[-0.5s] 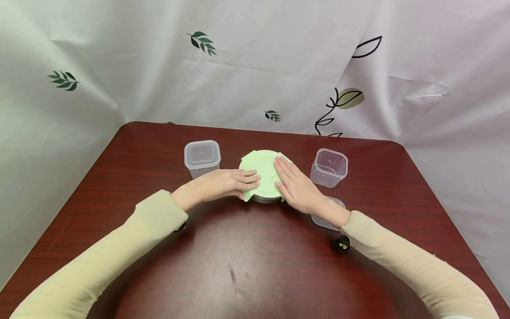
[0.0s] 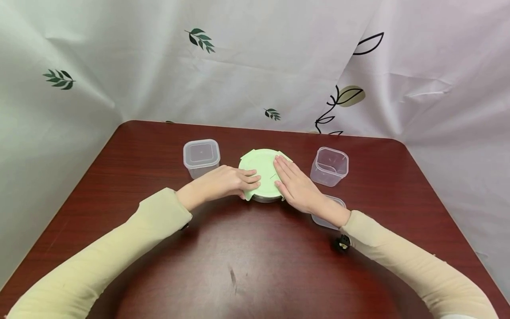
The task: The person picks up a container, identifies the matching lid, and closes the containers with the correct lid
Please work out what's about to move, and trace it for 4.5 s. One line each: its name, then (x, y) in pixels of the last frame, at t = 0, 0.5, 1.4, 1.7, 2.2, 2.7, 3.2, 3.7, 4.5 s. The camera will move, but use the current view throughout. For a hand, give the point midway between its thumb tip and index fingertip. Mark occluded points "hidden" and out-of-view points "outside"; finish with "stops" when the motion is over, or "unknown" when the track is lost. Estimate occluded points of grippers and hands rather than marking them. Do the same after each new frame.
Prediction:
round container with green lid: (264, 175) (263, 175) (264, 175) (262, 172) (258, 167) stops
left hand: (247, 196) (247, 194) (245, 196) (245, 193) (239, 184) (255, 175) (299, 182) (312, 171) (316, 170)
right hand: (272, 174) (272, 173) (271, 173) (268, 171) (260, 167) (275, 173) (310, 172) (336, 167) (338, 171)

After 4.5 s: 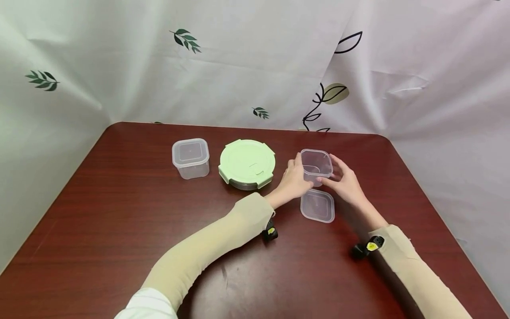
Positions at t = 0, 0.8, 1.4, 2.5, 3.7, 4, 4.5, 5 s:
clear square plastic lid: (317, 206) (317, 205) (321, 203) (318, 160) (313, 159) stops
right hand: (324, 166) (321, 196) (328, 193) (331, 162) (319, 171) (313, 163) (303, 158) (303, 160)

